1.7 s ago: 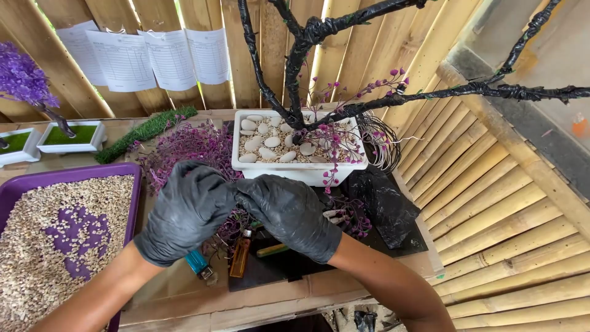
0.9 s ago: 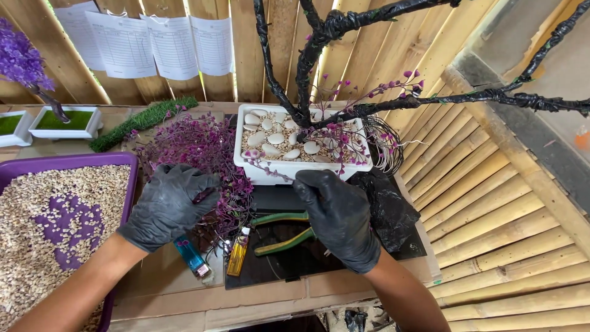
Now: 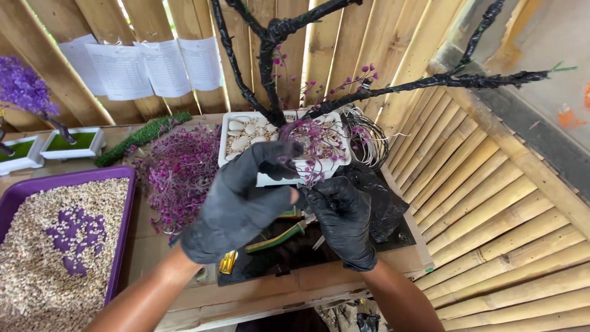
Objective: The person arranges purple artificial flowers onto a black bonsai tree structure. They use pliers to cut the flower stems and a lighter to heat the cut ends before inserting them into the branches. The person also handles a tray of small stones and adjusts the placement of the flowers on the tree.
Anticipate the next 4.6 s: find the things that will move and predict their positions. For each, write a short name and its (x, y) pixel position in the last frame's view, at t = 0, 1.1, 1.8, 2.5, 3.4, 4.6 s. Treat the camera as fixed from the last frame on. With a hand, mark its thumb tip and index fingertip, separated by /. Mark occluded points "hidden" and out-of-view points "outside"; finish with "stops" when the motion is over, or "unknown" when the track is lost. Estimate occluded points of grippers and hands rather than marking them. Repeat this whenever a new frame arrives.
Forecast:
purple artificial flower sprig: (300, 161) (278, 186) (252, 217) (290, 244) (285, 246) (286, 252)
left hand: (296, 194)/(293, 151) (245, 171)/(259, 176) (240, 222)/(254, 221) (294, 256)/(300, 243) (286, 274)/(284, 236) (265, 231)/(268, 225)
right hand: (312, 192)/(315, 189) (319, 227)/(323, 224) (376, 241)/(375, 243) (310, 269)/(313, 276) (311, 262)/(312, 260) (311, 263)/(311, 253)

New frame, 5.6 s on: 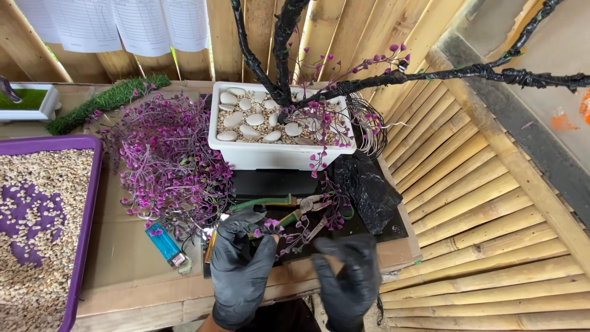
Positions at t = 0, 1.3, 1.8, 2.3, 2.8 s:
purple artificial flower sprig: (281, 235) (266, 233) (286, 249) (278, 249) (265, 232)
left hand: (272, 234)/(256, 220) (260, 239)/(235, 217) (279, 248)/(258, 226) (249, 256)/(223, 214) (277, 279)/(263, 256)
right hand: (314, 250)/(326, 247) (456, 223)/(463, 218) (300, 263)/(301, 259) (318, 240)/(314, 234) (278, 263)/(282, 259)

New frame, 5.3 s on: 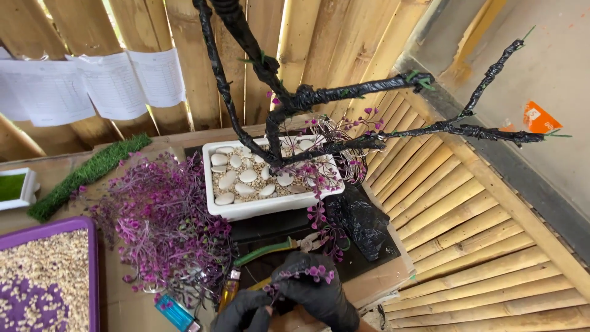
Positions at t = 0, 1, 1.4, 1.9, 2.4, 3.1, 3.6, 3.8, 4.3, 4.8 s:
purple artificial flower sprig: (302, 277) (200, 166) (201, 160) (200, 162) (201, 160) (202, 163) (199, 159) (201, 160) (201, 160) (200, 168)
left hand: (264, 296)/(274, 302) (244, 162)/(234, 161) (242, 157)/(242, 156) (244, 154)/(249, 155) (243, 154)/(249, 154) (243, 155)/(245, 153) (244, 154)/(250, 157) (244, 153)/(251, 156) (245, 152)/(244, 155) (234, 153)/(248, 163)
right hand: (277, 289)/(276, 286) (400, 203)/(405, 179) (447, 179)/(444, 162) (389, 169)/(392, 161) (308, 155)/(298, 143) (281, 143)/(277, 119) (279, 138)/(278, 123) (278, 138)/(281, 127) (280, 139)/(280, 122) (282, 141)/(281, 124)

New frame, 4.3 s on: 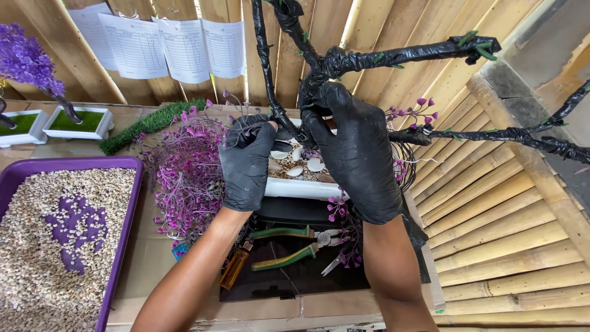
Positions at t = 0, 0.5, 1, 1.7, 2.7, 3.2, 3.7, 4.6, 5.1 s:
purple artificial flower sprig: (230, 120) (227, 128) (198, 132) (190, 205) (146, 206) (145, 234) (227, 230) (142, 54) (143, 23)
left hand: (275, 122)/(273, 125) (263, 120)/(276, 134) (171, 105)/(175, 98) (183, 200)/(180, 181) (133, 194)/(112, 202) (108, 243)/(100, 237) (182, 230)/(176, 225) (192, 101)/(200, 101) (191, 48)/(191, 50)
right hand: (308, 111)/(310, 92) (309, 113)/(311, 94) (314, 119)/(313, 95) (237, 241)/(234, 238) (160, 225)/(161, 203) (185, 229)/(183, 236) (250, 260)/(245, 238) (373, 168)/(396, 129) (318, 122)/(330, 72)

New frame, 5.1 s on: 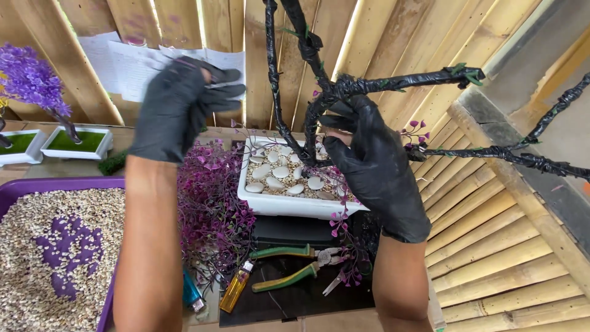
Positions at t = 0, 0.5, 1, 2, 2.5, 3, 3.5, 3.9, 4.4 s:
purple artificial flower sprig: (171, 51) (241, 101) (248, 101) (223, 100) (229, 102) (233, 103) stops
left hand: (211, 73)/(210, 75) (258, 96)/(269, 102) (263, 99)/(277, 104) (263, 114)/(265, 109) (267, 118)/(268, 118) (270, 118)/(269, 122) (267, 119)/(270, 118) (263, 118)/(268, 118) (260, 120)/(268, 118)
right hand: (327, 139)/(337, 96) (317, 123)/(311, 86) (321, 122)/(332, 74) (288, 181)/(287, 150) (288, 176)/(284, 145) stops

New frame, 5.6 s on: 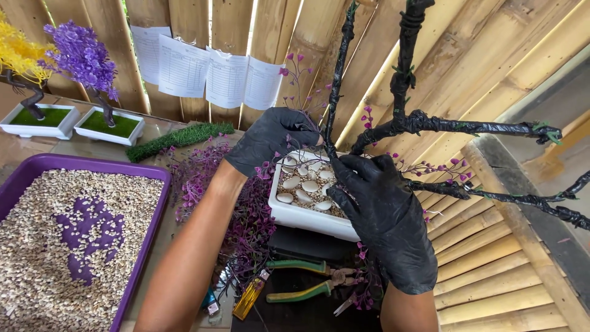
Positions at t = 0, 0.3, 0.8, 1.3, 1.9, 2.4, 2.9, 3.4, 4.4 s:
purple artificial flower sprig: (293, 113) (292, 114) (291, 115) (294, 115) (293, 118) (291, 118) (289, 119) stops

